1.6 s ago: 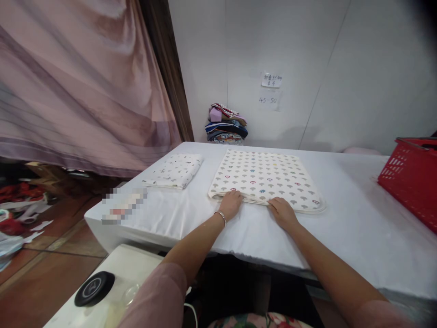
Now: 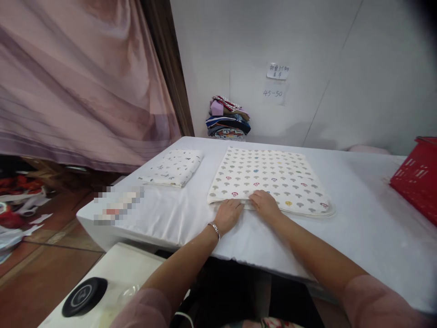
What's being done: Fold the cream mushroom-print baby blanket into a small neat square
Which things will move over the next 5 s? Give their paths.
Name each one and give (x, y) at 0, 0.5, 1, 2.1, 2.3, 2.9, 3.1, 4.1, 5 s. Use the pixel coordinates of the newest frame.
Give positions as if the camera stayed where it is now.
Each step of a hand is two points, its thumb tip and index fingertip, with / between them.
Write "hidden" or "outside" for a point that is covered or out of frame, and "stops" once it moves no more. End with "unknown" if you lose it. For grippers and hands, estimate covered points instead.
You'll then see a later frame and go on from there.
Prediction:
left hand: (240, 209)/(242, 209) (240, 208)/(244, 204) (239, 208)/(240, 210) (239, 208)/(242, 208) (239, 208)/(241, 209) (237, 208)/(240, 207) (223, 205)/(225, 199) (205, 203)/(210, 200) (237, 208)/(240, 208)
right hand: (251, 200)/(249, 202) (250, 204)/(249, 210) (251, 202)/(249, 207) (248, 210)/(245, 210) (249, 209)/(245, 209) (247, 208)/(247, 210) (247, 208)/(247, 210) (247, 209)/(248, 213) (263, 211)/(260, 210)

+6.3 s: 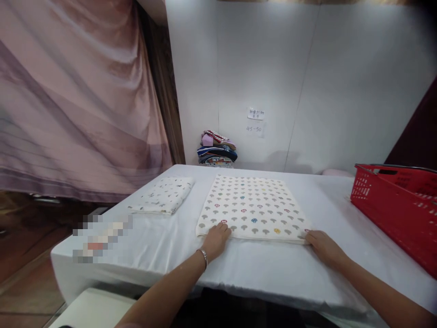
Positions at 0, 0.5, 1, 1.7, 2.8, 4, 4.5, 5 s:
left hand: (222, 234)/(228, 236) (222, 239)/(229, 238) (199, 239)/(207, 235) (203, 221)/(200, 220) (226, 203)/(221, 197) (224, 203)/(219, 199) (214, 221)/(214, 213) (209, 236)/(210, 230)
right hand: (311, 240)/(303, 242) (271, 244)/(260, 234) unknown

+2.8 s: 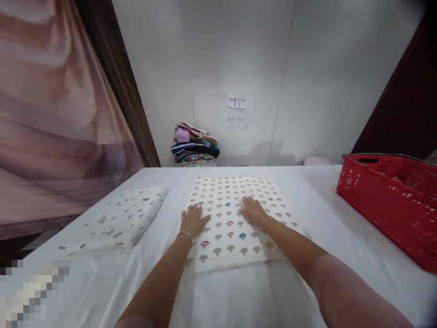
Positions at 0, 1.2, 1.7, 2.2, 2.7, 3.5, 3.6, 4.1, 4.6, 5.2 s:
left hand: (210, 216)/(203, 207) (206, 217)/(201, 210) (194, 244)/(195, 232) (188, 272)/(190, 260) (172, 279)/(185, 265) (214, 268)/(215, 265) (216, 268)/(216, 264) (214, 259)/(216, 259) (210, 264)/(214, 263) (211, 262)/(214, 266)
right hand: (242, 211)/(243, 202) (284, 219)/(283, 212) (293, 235)/(289, 226) (299, 259)/(292, 246) (314, 256)/(300, 246) (258, 267)/(252, 263) (253, 267)/(249, 263) (249, 258)/(245, 258) (250, 257)/(245, 257) (251, 262)/(245, 261)

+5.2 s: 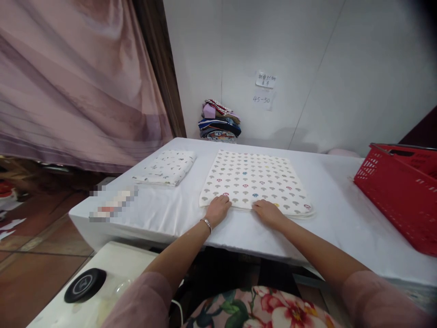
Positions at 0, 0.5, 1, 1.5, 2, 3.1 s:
left hand: (227, 205)/(228, 208) (229, 207)/(227, 209) (227, 207)/(228, 208) (227, 209)/(227, 210) (226, 207)/(228, 208) (234, 214)/(238, 215)
right hand: (257, 210)/(252, 211) (256, 209)/(254, 212) (256, 209)/(254, 213) (256, 212)/(252, 212) (255, 210)/(252, 211) (306, 219)/(297, 213)

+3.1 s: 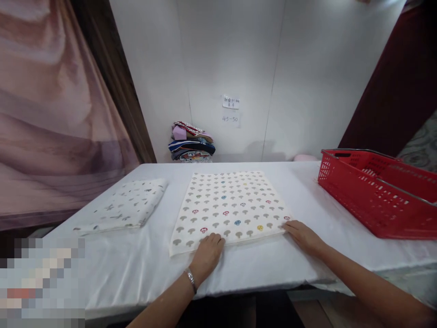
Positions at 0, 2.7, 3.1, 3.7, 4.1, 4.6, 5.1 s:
cream mushroom-print baby blanket: (230, 205) (235, 215) (234, 203) stops
left hand: (218, 247)/(223, 246) (172, 232)/(174, 237) (192, 183)/(192, 188) (196, 182)/(195, 187) (197, 184)/(194, 186) (197, 183)/(190, 184) (195, 183)/(191, 183)
right hand: (291, 232)/(281, 228) (304, 226)/(300, 223) (274, 184)/(269, 184) (265, 183)/(263, 181) (265, 183)/(267, 183) (266, 177)/(269, 173) (265, 180)/(269, 180)

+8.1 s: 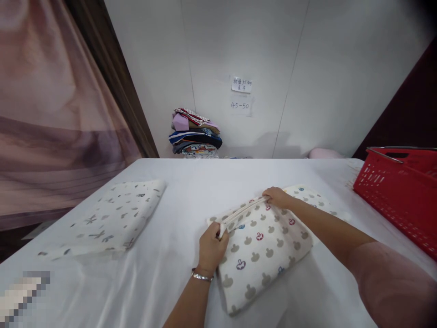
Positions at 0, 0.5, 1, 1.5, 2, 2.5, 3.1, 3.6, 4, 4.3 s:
cream mushroom-print baby blanket: (276, 235) (274, 234) (271, 236) (267, 234) (263, 233) (264, 232) (277, 233) (284, 235) stops
left hand: (224, 231)/(221, 238) (215, 225)/(211, 212) (214, 225)/(214, 214) (213, 224)/(214, 214) (213, 224)/(214, 214) (213, 224)/(214, 214) (214, 225)/(213, 213) (205, 235)/(207, 229) (210, 228)/(212, 231) (215, 217)/(213, 222)
right hand: (268, 200)/(263, 198) (264, 196)/(259, 194) (260, 204)/(256, 196) (270, 207)/(270, 197) (287, 192)/(288, 187) (300, 195)/(303, 189) (295, 218)/(291, 209) (256, 291)/(247, 268) (233, 316)/(225, 282) (234, 312)/(223, 289)

